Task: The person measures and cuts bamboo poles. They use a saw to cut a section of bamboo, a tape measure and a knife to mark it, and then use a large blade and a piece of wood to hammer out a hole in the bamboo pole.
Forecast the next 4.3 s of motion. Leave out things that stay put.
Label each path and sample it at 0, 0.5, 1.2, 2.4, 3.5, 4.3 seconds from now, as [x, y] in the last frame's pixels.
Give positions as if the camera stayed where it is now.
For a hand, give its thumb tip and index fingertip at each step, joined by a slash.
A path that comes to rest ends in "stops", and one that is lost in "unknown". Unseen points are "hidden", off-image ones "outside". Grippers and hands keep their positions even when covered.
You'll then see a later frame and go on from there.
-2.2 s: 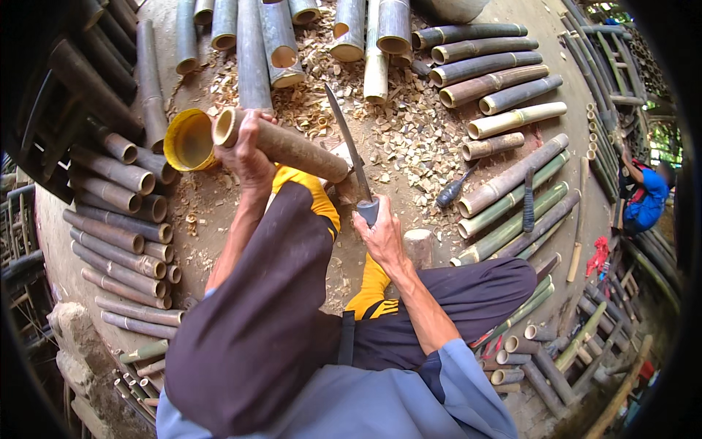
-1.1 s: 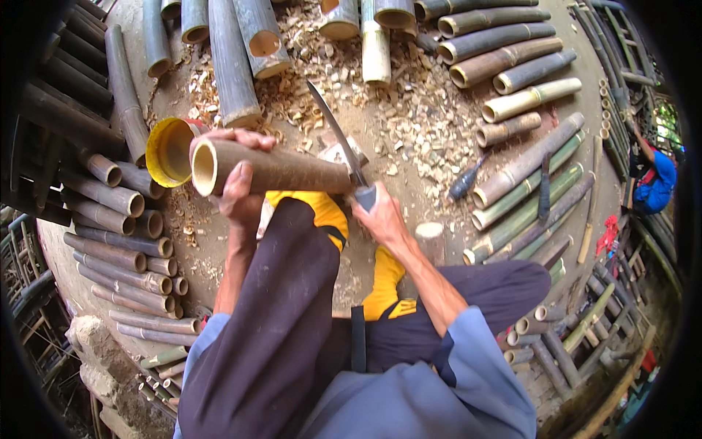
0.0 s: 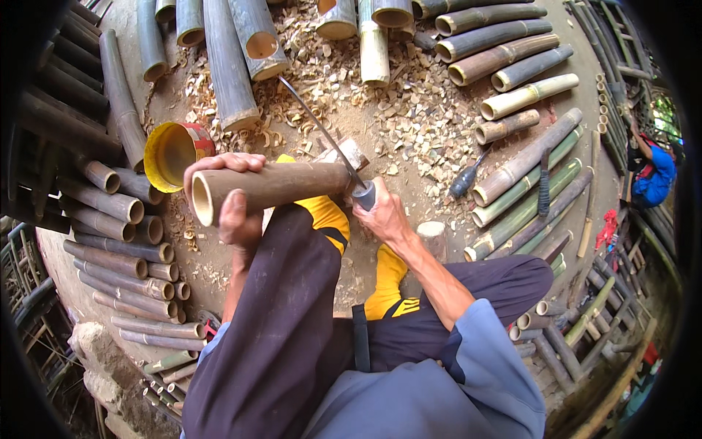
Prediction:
machete with a grey collar: [331, 143] [345, 125] [347, 138] [346, 120] [337, 141] [331, 135]
left hand: [230, 205]/[211, 158] [228, 214]/[213, 166] [209, 180]/[202, 152] [209, 167]/[195, 148] [249, 199]/[224, 157] [238, 174]/[215, 148]
right hand: [355, 200]/[368, 190] [352, 206]/[368, 193] [359, 198]/[372, 188] [356, 205]/[375, 178] [355, 199]/[366, 190] [354, 203]/[370, 188]

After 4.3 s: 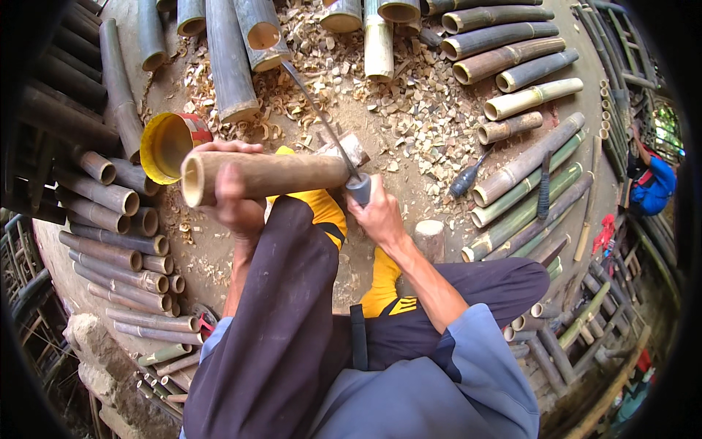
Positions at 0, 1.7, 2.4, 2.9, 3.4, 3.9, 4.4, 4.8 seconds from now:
short smooth brown bamboo tube: [268, 176] [271, 172] [282, 123] [248, 160] [258, 158] [263, 167] [272, 166] [265, 157]
machete with a grey collar: [329, 130] [348, 142] [376, 127] [356, 126] [333, 130] [345, 113] [353, 144] [382, 103]
left hand: [233, 168]/[210, 142] [229, 180]/[205, 149] [282, 163]/[262, 130] [209, 150]/[193, 123] [206, 149]/[196, 123] [232, 176]/[214, 127] [238, 177]/[223, 122] [213, 145]/[196, 123]
right hand: [351, 199]/[368, 183] [354, 188]/[369, 178] [366, 201]/[377, 195] [366, 208]/[384, 189] [352, 197]/[365, 184] [355, 197]/[373, 179] [352, 196]/[367, 186] [355, 196]/[376, 178]

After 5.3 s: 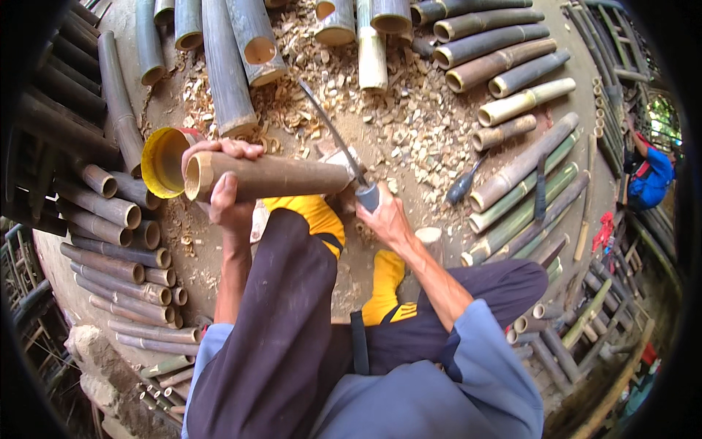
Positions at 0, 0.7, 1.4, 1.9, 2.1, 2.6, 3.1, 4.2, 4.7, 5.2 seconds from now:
short smooth brown bamboo tube: [270, 177] [260, 173] [263, 187] [261, 183] [270, 179] [264, 191] [260, 182] [194, 107] [197, 117] [197, 117]
short brown bamboo tube with a node: [505, 132] [505, 132] [505, 132] [505, 132] [505, 132] [505, 132] [505, 132] [505, 132] [509, 139] [242, 145]
machete with a grey collar: [339, 140] [379, 112] [369, 113] [363, 118] [340, 141] [333, 135] [374, 113] [344, 151] [344, 151] [337, 145]
left hand: [226, 185]/[212, 142] [204, 169]/[197, 141] [227, 213]/[213, 161] [204, 177]/[187, 153] [218, 172]/[198, 151] [221, 209]/[202, 167] [187, 187]/[184, 155] [201, 168]/[236, 148] [220, 163]/[230, 150] [279, 152]/[275, 117]
right hand: [357, 204]/[370, 194] [356, 211]/[376, 192] [357, 209]/[372, 196] [356, 214]/[383, 188] [357, 203]/[371, 193] [349, 212]/[363, 198] [356, 212]/[375, 199] [425, 154]/[428, 152] [510, 144]/[511, 145] [351, 214]/[364, 193]

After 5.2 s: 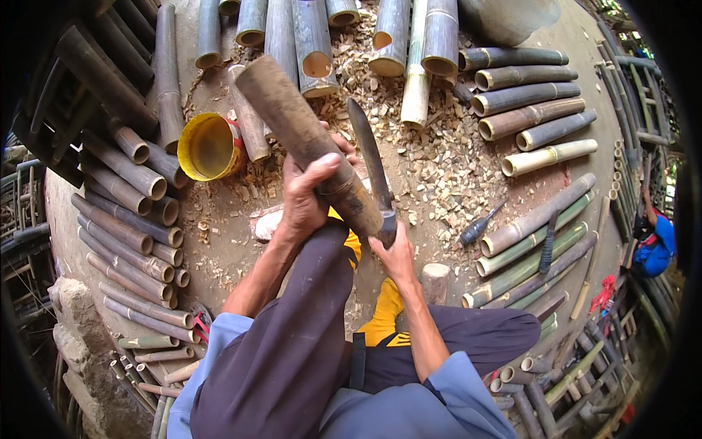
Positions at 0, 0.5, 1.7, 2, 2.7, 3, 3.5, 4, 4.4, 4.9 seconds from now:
short brown bamboo tube with a node: [310, 145] [306, 154] [386, 193] [403, 215] [392, 211] stops
machete with a grey collar: [374, 170] [393, 170] [367, 168] [379, 198] [392, 191] [411, 228] [416, 195] [382, 194] [399, 203] [412, 222]
left hand: [332, 162]/[331, 130] [299, 130]/[277, 115] [363, 184]/[382, 207] [383, 210]/[396, 224] [376, 197]/[383, 216] [373, 197]/[384, 220] [381, 199]/[393, 223] [374, 199]/[386, 221] stops
right hand: [374, 237]/[390, 220] [385, 243]/[403, 231] [399, 238]/[415, 212] [414, 262]/[428, 238] [410, 244]/[424, 236] [412, 243]/[423, 236] [417, 241]/[428, 235] [397, 256]/[413, 244] [410, 243]/[421, 237] [413, 238]/[423, 230]

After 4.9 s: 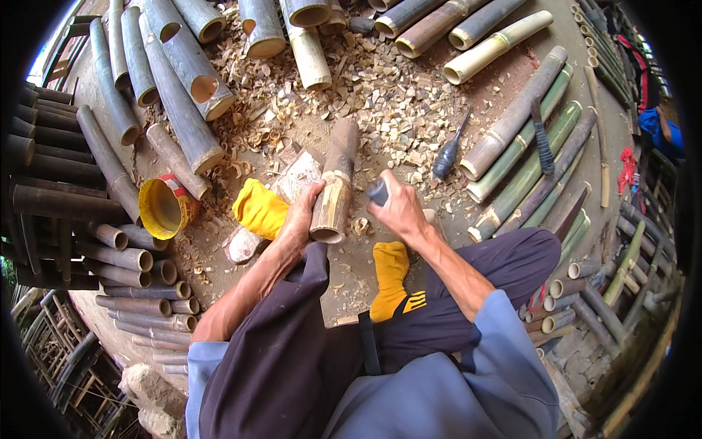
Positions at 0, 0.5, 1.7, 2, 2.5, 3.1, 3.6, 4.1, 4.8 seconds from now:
short brown bamboo tube with a node: [336, 180] [339, 179] [338, 178] [338, 177] [336, 174] [335, 173] [329, 137] [228, 204] [223, 210]
machete with a grey collar: [365, 183] [352, 145] [370, 184] [371, 179] [361, 181] [303, 174] [397, 113] [326, 154] [331, 111]
left hand: [319, 182]/[340, 194] [325, 177]/[344, 189] [323, 171]/[344, 188] [319, 170]/[340, 181] [319, 171]/[339, 182] [312, 170]/[331, 177] [331, 190]/[335, 162] [187, 196]/[174, 184] [196, 216]/[176, 195]
right hand: [373, 200]/[380, 187] [376, 198]/[384, 186] [373, 200]/[381, 187] [372, 205]/[378, 194] [365, 209]/[375, 192] [362, 208]/[371, 193] [395, 189]/[405, 182] [351, 220]/[366, 200] [320, 210]/[337, 191]

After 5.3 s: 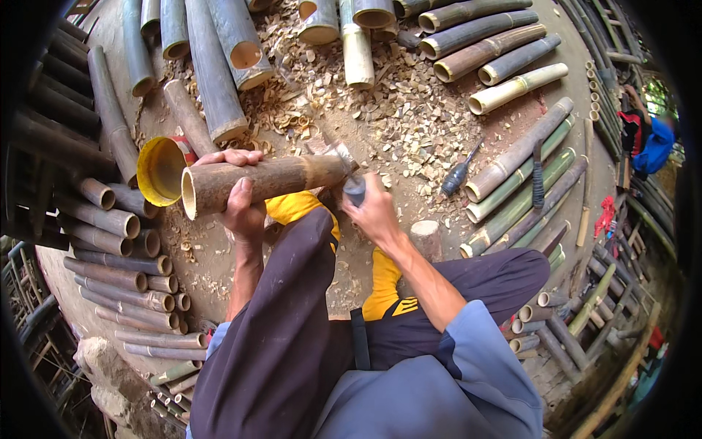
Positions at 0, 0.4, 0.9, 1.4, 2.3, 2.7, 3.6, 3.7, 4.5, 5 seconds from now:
short brown bamboo tube with a node: [268, 180] [264, 187] [258, 191] [261, 174] [258, 195] [257, 177] [259, 188] [264, 185] [271, 171] [264, 179]
machete with a grey collar: [329, 145] [321, 141] [328, 143] [322, 135] [374, 110] [338, 107] [357, 114] [319, 142] [332, 150] [334, 139]
left hand: [239, 185]/[213, 150] [248, 203]/[223, 165] [247, 207]/[222, 170] [241, 160]/[214, 136] [241, 205]/[214, 169] [224, 164]/[198, 153] [231, 198]/[205, 161] [243, 195]/[216, 155] [236, 162]/[215, 132] [221, 175]/[201, 150]
right hand: [346, 195]/[363, 185] [344, 201]/[359, 187] [345, 207]/[359, 197] [342, 207]/[357, 189] [347, 206]/[360, 195] [344, 209]/[361, 187] [346, 206]/[360, 196] [347, 204]/[358, 193] stops

